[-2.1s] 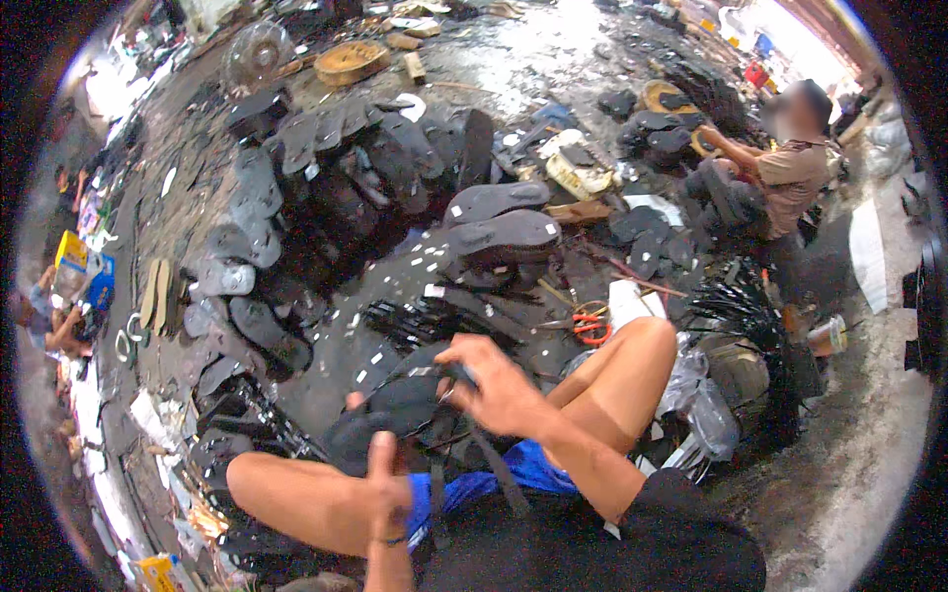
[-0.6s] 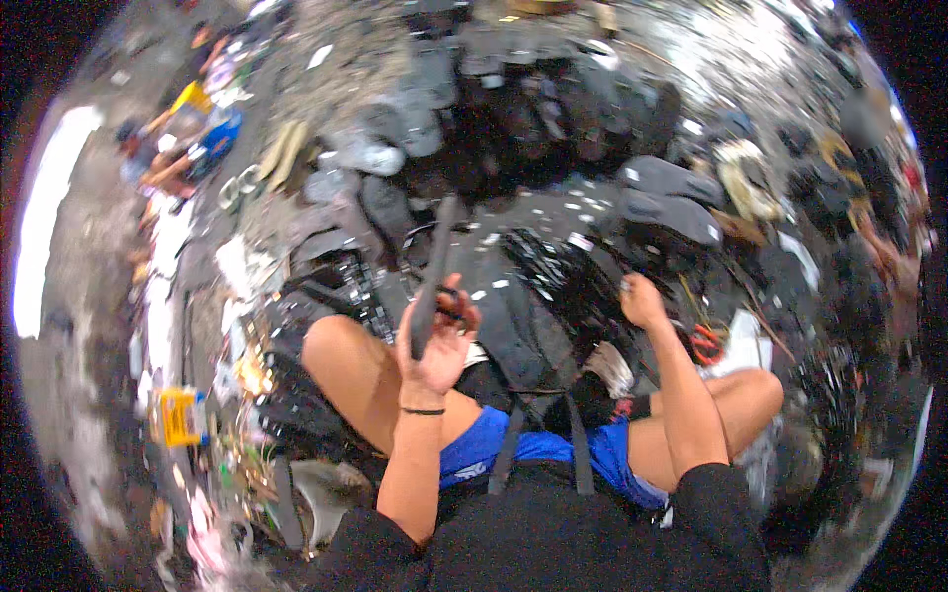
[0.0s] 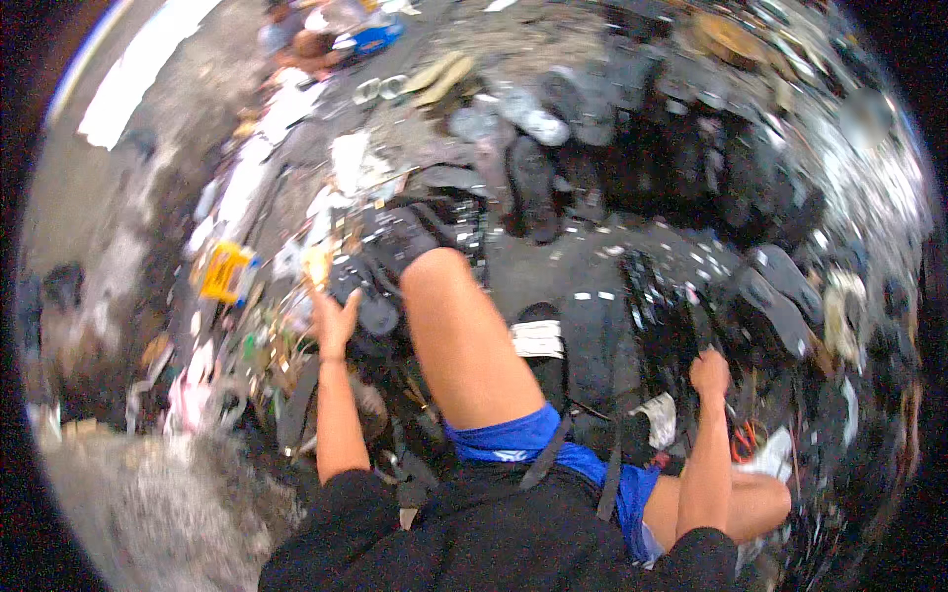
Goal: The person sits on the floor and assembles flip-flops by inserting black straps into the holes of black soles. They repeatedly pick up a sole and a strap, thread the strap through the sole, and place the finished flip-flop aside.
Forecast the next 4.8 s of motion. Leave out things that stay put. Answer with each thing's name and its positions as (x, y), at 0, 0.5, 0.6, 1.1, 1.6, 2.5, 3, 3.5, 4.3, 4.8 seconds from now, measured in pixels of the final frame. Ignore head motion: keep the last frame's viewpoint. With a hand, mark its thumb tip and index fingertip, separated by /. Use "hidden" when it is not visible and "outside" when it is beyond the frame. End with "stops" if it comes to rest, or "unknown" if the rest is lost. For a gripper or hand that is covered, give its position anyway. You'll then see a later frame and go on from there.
black flip-flop with strap: (364, 296) (412, 238) stops
black flip-flop sole: (592, 340) (592, 340) (592, 340) (592, 340) (592, 340) (592, 340) (601, 340) (600, 373) (607, 388) (619, 382)
glossy black strap: (699, 326) (654, 338) (642, 339) (624, 351) (626, 362) (641, 359) (646, 361) (623, 377) (632, 398) (655, 400)
left hand: (354, 284)/(319, 267) (653, 290)/(641, 258) (647, 268)/(642, 243) (614, 292)/(613, 273) (615, 296)/(616, 275) (639, 326)/(643, 312) (601, 319)/(578, 283) (597, 381)/(604, 352) (602, 401)/(620, 375) (597, 415)/(593, 389)
right hand: (696, 361)/(701, 358) (659, 373)/(650, 368) (643, 396)/(634, 389) (635, 395)/(632, 379) (642, 400)/(632, 385) (641, 358)/(654, 337) (651, 348)/(653, 339) (621, 372)/(631, 369) (630, 401)/(633, 399) (651, 396)/(658, 389)

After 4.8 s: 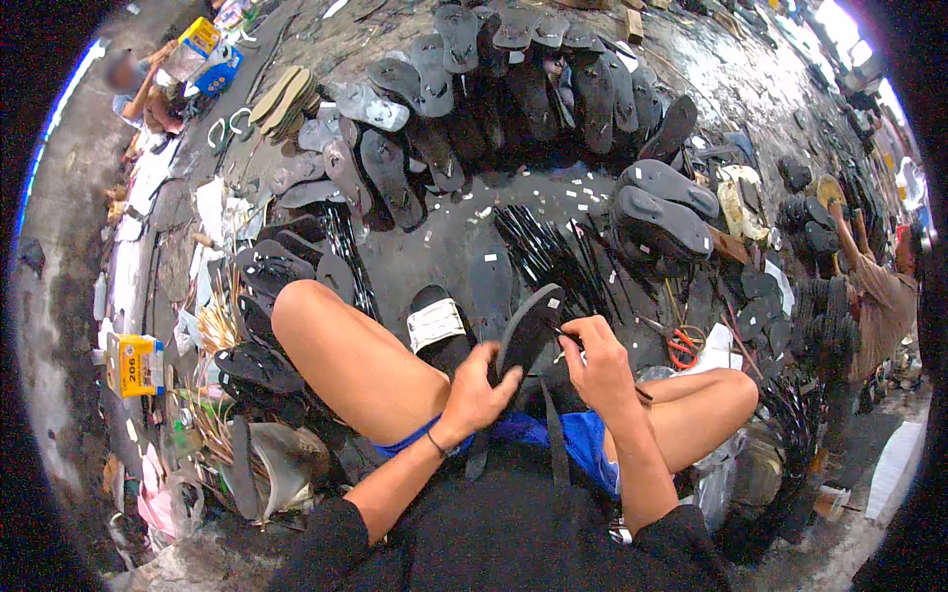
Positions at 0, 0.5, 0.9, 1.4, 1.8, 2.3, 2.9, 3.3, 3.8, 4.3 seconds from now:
black flip-flop sole: (526, 337) (485, 293) (507, 282) (510, 282) (504, 288) (492, 304) (521, 346) (485, 338) (507, 370) (515, 376)
glossy black strap: (570, 342) (515, 268) (556, 253) (551, 282) (544, 284) (525, 293) (563, 332) (554, 350) (540, 374) (535, 375)
left hand: (519, 377)/(504, 353) (492, 330)/(479, 302) (513, 345)/(496, 306) (514, 349)/(497, 317) (511, 348)/(496, 318) (503, 341)/(493, 311) (472, 381)/(466, 339) (440, 326)/(435, 304) (500, 379)/(493, 338) (503, 386)/(506, 342)
right hand: (565, 339)/(570, 331) (540, 349)/(541, 343) (536, 328)/(549, 324) (525, 338)/(534, 333) (519, 346)/(528, 344) (537, 335)/(529, 317) (588, 306)/(582, 301) (551, 337)/(550, 320) (533, 369)/(537, 364) (524, 371)/(536, 373)

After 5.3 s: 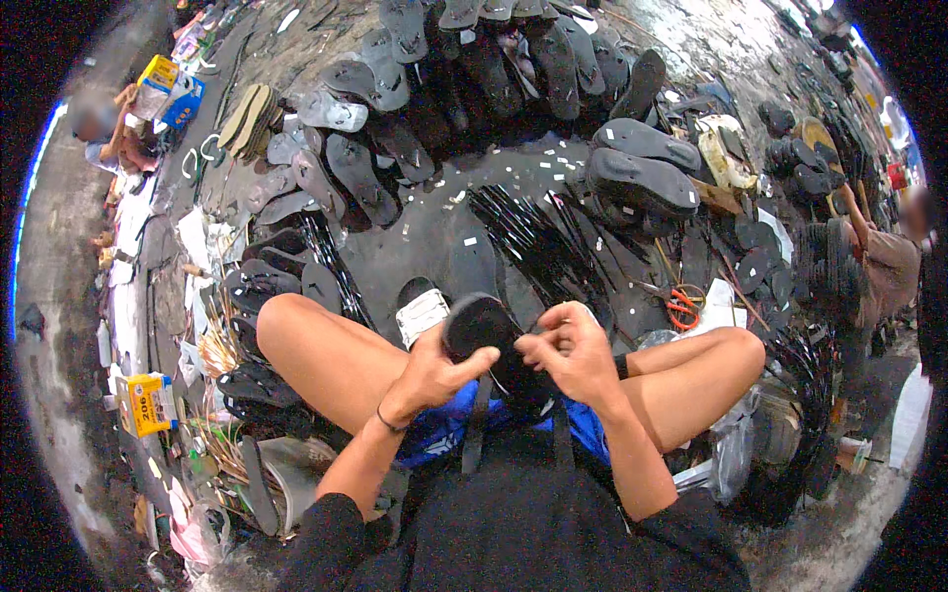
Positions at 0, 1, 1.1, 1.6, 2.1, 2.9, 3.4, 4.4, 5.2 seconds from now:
black flip-flop sole: (496, 348) (520, 309) (495, 284) (467, 252) (452, 231) (471, 240) (202, 245) (264, 281) (264, 281)
glossy black strap: (536, 337) (527, 272) (492, 249) (485, 224) (440, 212) (438, 222) hidden hidden hidden
glossy black strap: hidden hidden hidden hidden hidden hidden hidden (563, 237) (526, 221)
orange-handled scissors: (677, 303) (677, 303) (677, 303) (677, 303) (663, 316) (547, 322) (606, 312) (672, 300) (672, 300)
left hand: (491, 348)/(489, 306) (523, 323)/(512, 292) (501, 299)/(497, 274) (471, 258)/(470, 239) (442, 245)/(470, 229) (461, 262)/(475, 244) (216, 276)/(190, 278) (452, 248)/(448, 232) (502, 182)/(498, 166)
right hand: (528, 344)/(544, 317) (550, 257)/(558, 225) (532, 294)/(525, 273) (587, 283)/(584, 276) (649, 318)/(665, 315) (520, 311)/(541, 344) (635, 268)/(638, 256) (561, 244)/(566, 242) (528, 262)/(525, 258)

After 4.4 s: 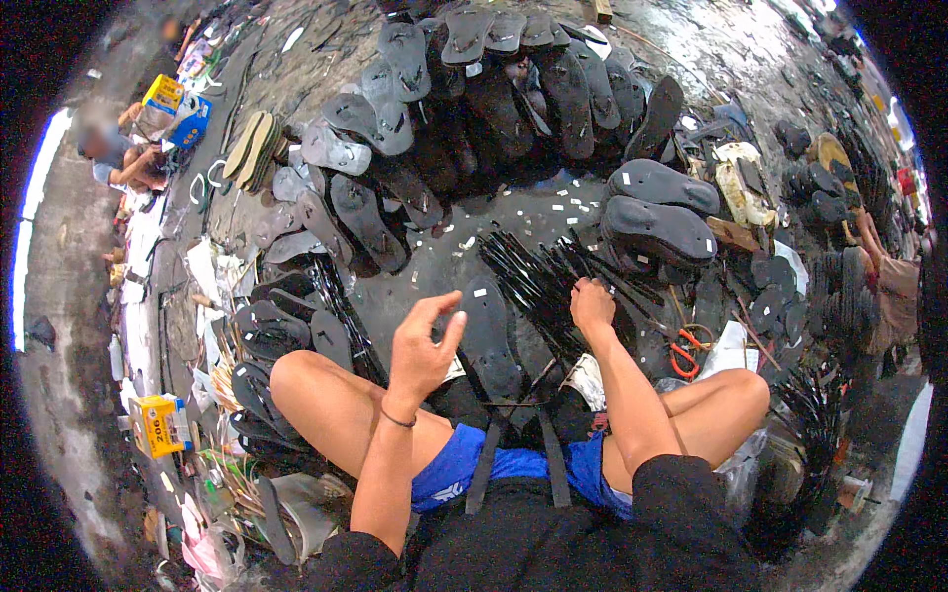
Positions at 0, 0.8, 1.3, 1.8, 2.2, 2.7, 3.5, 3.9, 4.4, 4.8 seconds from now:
black flip-flop sole: (490, 337) (490, 337) (490, 337) (490, 337) (491, 333) (501, 357) (490, 400) (513, 408) (533, 380) (470, 335)
glossy black strap: (575, 281) (535, 291) (494, 347) (500, 351) (538, 332) (516, 341) (516, 398) (545, 407) (618, 402) (531, 310)
left hand: (459, 316)/(455, 297) (510, 259)/(506, 237) (453, 307)/(443, 274) (477, 312)/(471, 285) (500, 300)/(466, 277) (493, 343)/(478, 314) (493, 417)/(495, 389) (515, 429)/(512, 404) (526, 429)/(509, 406) (491, 383)/(474, 360)
right hand: (573, 288)/(578, 285) (536, 328)/(534, 321) (526, 379)/(521, 365) (521, 377)/(518, 354) (540, 324)/(539, 312) (520, 348)/(526, 341) (519, 401)/(525, 393) (540, 418)/(542, 409) (565, 383)/(572, 377) (552, 379)/(552, 373)

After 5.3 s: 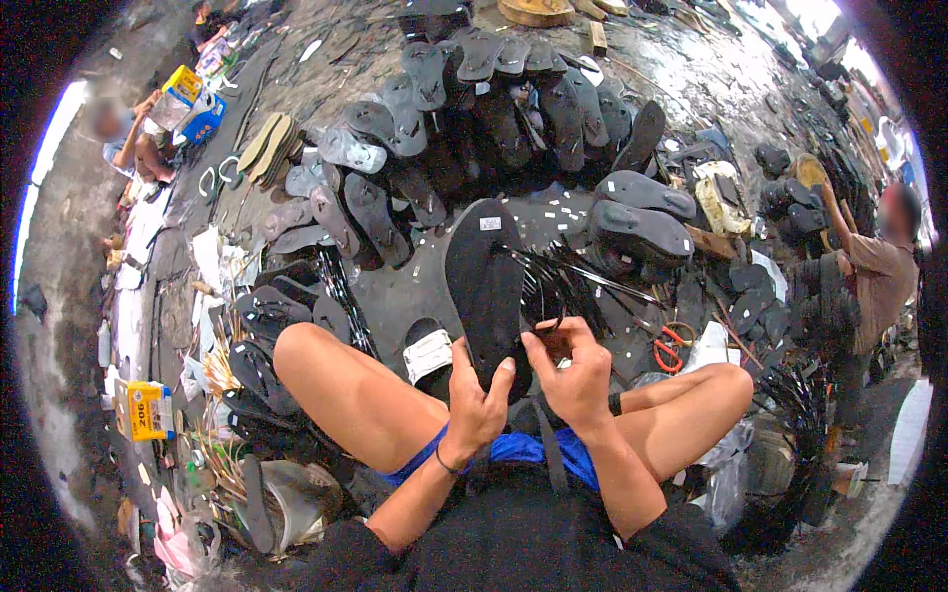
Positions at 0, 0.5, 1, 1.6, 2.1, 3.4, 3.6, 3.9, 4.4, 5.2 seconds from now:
black flip-flop sole: (486, 290) (481, 294) (505, 305) (453, 368) (487, 394) (537, 375) (518, 354) (499, 326) (218, 305) (277, 300)
glossy black strap: (545, 278) (531, 294) (530, 292) (504, 361) (523, 394) (558, 355) (530, 329) (491, 296) (207, 295) hidden
glossy black strap: hidden hidden hidden hidden hidden hidden hidden hidden (574, 275) (493, 276)
left hand: (505, 363)/(485, 329) (500, 357)/(484, 333) (500, 357)/(485, 326) (428, 354)/(421, 335) (487, 402)/(479, 360) (498, 410)/(514, 398) (510, 373)/(501, 342) (488, 336)/(476, 311) (232, 307)/(199, 315) (487, 248)/(480, 242)
right hand: (528, 340)/(542, 334) (513, 347)/(518, 342) (523, 347)/(522, 342) (534, 357)/(535, 341) (513, 390)/(518, 383) (566, 316)/(559, 308) (541, 308)/(543, 283) (510, 350)/(498, 341) (581, 299)/(587, 286) (522, 301)/(521, 306)

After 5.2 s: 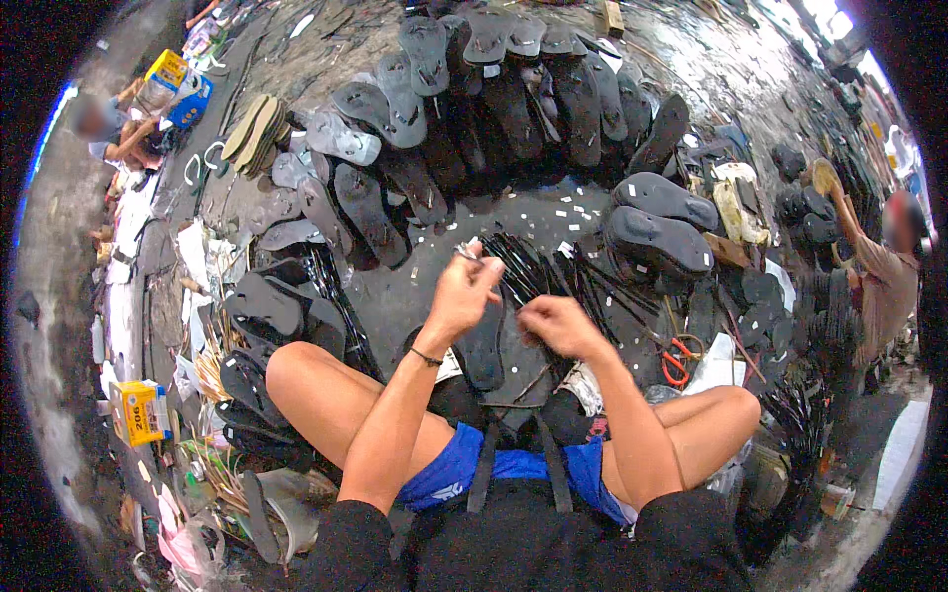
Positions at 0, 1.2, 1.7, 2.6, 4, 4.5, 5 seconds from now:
black flip-flop sole: (483, 343) (483, 343) (483, 343) (480, 334) (489, 403) (491, 387) (511, 399)
glossy black strap: (499, 286) (502, 322) (507, 327) (519, 311) (520, 394) (518, 393) (542, 411)
left hand: (494, 260)/(485, 249) (464, 272)/(465, 255) (485, 283)/(487, 273) (494, 285)/(470, 265) (495, 419)/(497, 390) (494, 410)/(498, 377) (506, 419)/(514, 389)
right hand: (528, 311)/(527, 316) (519, 335)/(509, 327) (520, 335)/(515, 323) (520, 319)/(521, 304) (509, 402)/(512, 392) (515, 394)/(515, 384) (531, 412)/(535, 405)

